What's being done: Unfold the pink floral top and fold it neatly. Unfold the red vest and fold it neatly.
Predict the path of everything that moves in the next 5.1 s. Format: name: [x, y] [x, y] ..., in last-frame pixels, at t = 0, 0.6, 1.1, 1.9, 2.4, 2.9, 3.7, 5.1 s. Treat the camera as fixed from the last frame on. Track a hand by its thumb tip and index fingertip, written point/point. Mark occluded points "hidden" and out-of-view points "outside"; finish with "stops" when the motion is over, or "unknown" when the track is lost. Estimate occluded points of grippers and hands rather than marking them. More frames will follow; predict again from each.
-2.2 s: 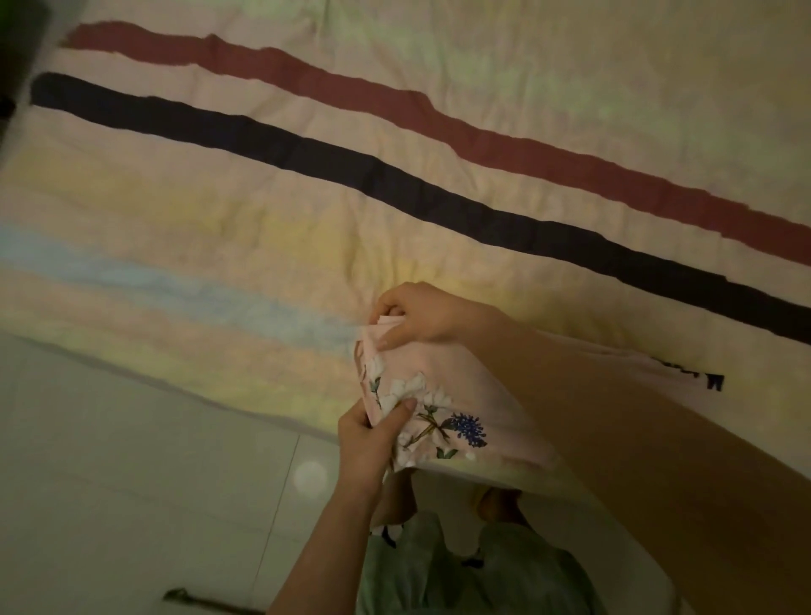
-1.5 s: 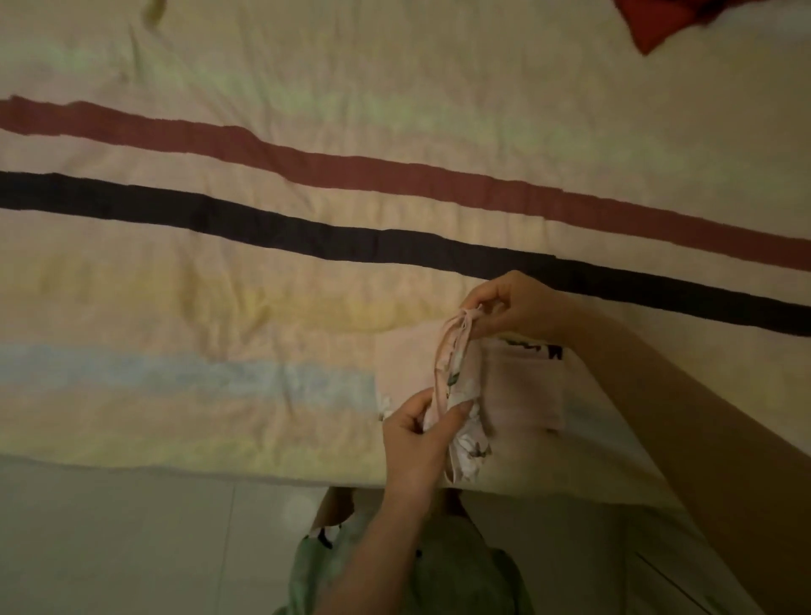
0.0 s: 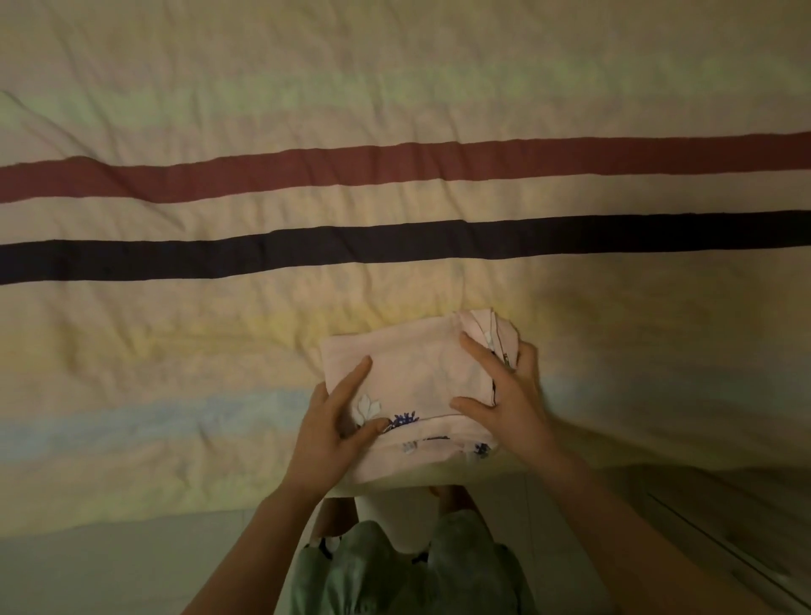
pink floral top: [421, 396] [427, 382] [796, 251] outside outside outside hidden hidden
left hand: [386, 417]/[366, 358] [382, 394]/[392, 320] outside outside outside outside outside unknown
right hand: [452, 400]/[465, 336] [477, 390]/[492, 333] outside outside outside outside outside unknown

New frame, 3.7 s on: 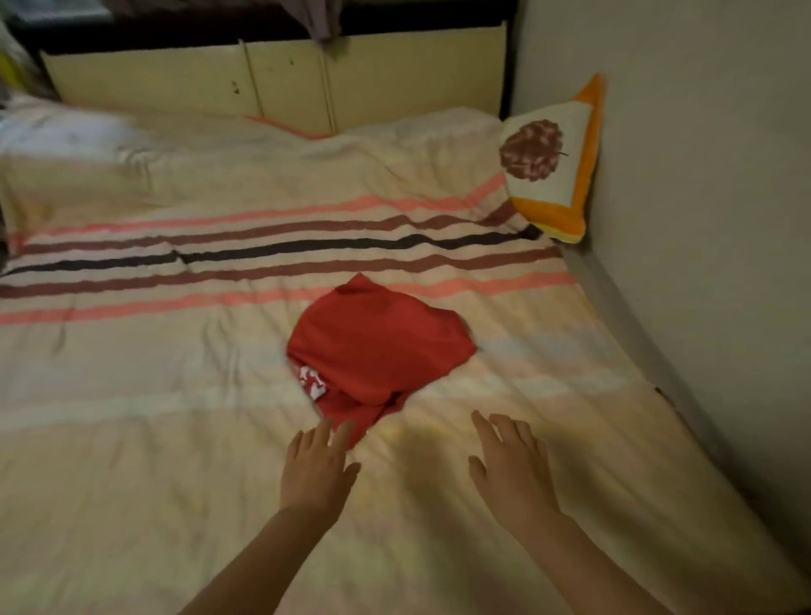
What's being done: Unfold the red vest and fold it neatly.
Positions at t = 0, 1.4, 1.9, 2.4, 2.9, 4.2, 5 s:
red vest: [374, 349] [356, 448] outside hidden hidden outside hidden
left hand: [356, 503]/[349, 443] [214, 323]/[217, 339] unknown
right hand: [469, 488]/[476, 432] [292, 330]/[296, 340] unknown

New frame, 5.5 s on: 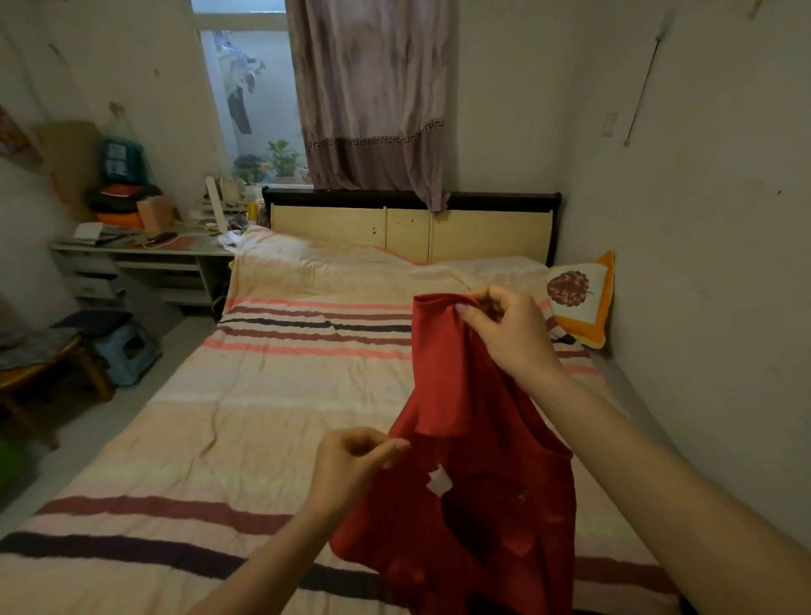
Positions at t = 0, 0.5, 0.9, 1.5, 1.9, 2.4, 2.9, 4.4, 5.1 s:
red vest: [475, 482] [508, 449] [538, 447] [587, 469] [613, 472] [501, 480] [359, 558] [435, 504] [426, 493]
left hand: [409, 443]/[405, 448] [444, 430]/[444, 441] [394, 424]/[396, 429] [426, 434]/[428, 451] [452, 470]/[455, 464] [318, 402]/[323, 414] [246, 406]/[244, 403] [408, 424]/[405, 424] [381, 431]/[384, 426]
right hand: [456, 302]/[458, 306] [503, 248]/[502, 250] [567, 265]/[574, 265] [637, 291]/[645, 282] [676, 296]/[671, 284] [616, 312]/[621, 304] [554, 408]/[557, 409] [501, 448]/[506, 447] [450, 424]/[456, 421]

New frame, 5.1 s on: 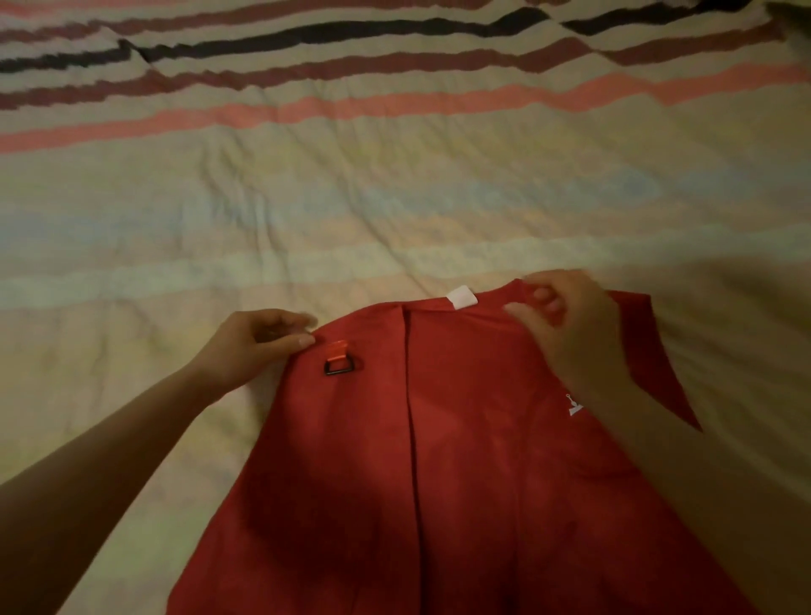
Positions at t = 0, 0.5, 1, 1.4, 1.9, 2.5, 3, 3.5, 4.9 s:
red vest: [463, 495] [458, 491] [478, 459] [468, 456] [471, 490] outside outside outside outside
left hand: [310, 341]/[316, 324] [329, 341]/[329, 327] [356, 282]/[346, 294] [321, 285]/[312, 283] [319, 419]/[314, 403] outside outside outside outside
right hand: [507, 301]/[523, 286] [395, 312]/[409, 335] [426, 265]/[446, 279] [416, 323]/[425, 318] [403, 433]/[421, 422] outside outside outside outside

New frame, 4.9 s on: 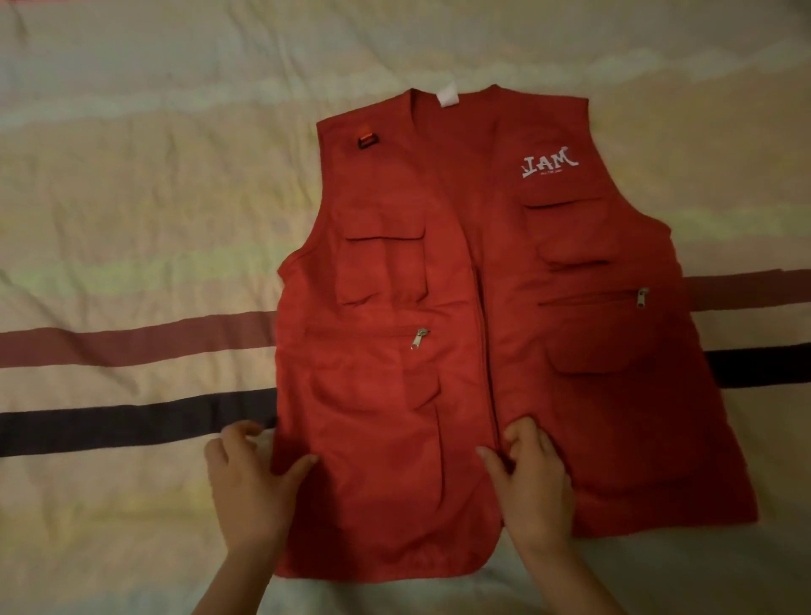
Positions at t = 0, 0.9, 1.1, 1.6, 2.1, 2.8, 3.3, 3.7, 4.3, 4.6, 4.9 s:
red vest: [488, 332] [494, 316] [495, 316] [493, 303] [505, 263] [534, 277] [418, 337] [390, 343] [383, 328] [381, 324] [381, 306]
left hand: [317, 460]/[264, 436] [498, 226]/[482, 233] [494, 220]/[478, 222] [515, 204]/[501, 179] [665, 239]/[675, 214] [603, 215]/[638, 200] [384, 226]/[398, 221] [279, 282]/[288, 260] [269, 289]/[278, 265] [272, 286]/[288, 245] [302, 243]/[295, 234]
right hand: [482, 444]/[505, 439] [501, 516]/[530, 451] [521, 483]/[530, 464] [614, 372]/[621, 356] [665, 296]/[689, 289] [670, 380]/[679, 371] [446, 401]/[447, 411] [303, 441]/[306, 442] [261, 460]/[273, 419] [308, 390]/[309, 368] [397, 224]/[405, 197]

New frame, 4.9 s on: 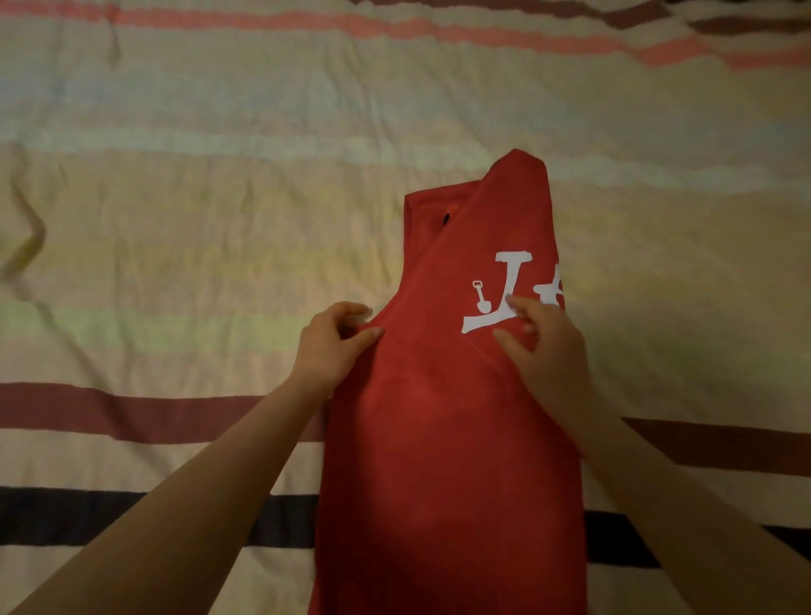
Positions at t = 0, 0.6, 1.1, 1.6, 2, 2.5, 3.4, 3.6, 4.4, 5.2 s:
red vest: [459, 412] [460, 359] [465, 345] [462, 352] [457, 356] [454, 354] [463, 435] [462, 461] [453, 520] [459, 510]
left hand: [382, 329]/[374, 315] [420, 295]/[411, 285] [438, 286]/[440, 272] [419, 245]/[419, 220] [417, 250]/[410, 217] [432, 200]/[417, 202] [430, 324]/[433, 307] [439, 390]/[449, 376] [407, 453]/[421, 454] [464, 474]/[455, 388]
right hand: [495, 329]/[505, 297] [461, 170]/[463, 158] [492, 152]/[489, 149] [460, 177]/[458, 160] [457, 210]/[458, 171] [516, 194]/[536, 192] [573, 299]/[577, 284] [578, 372]/[585, 358] [539, 484]/[560, 494] [503, 491]/[513, 413]

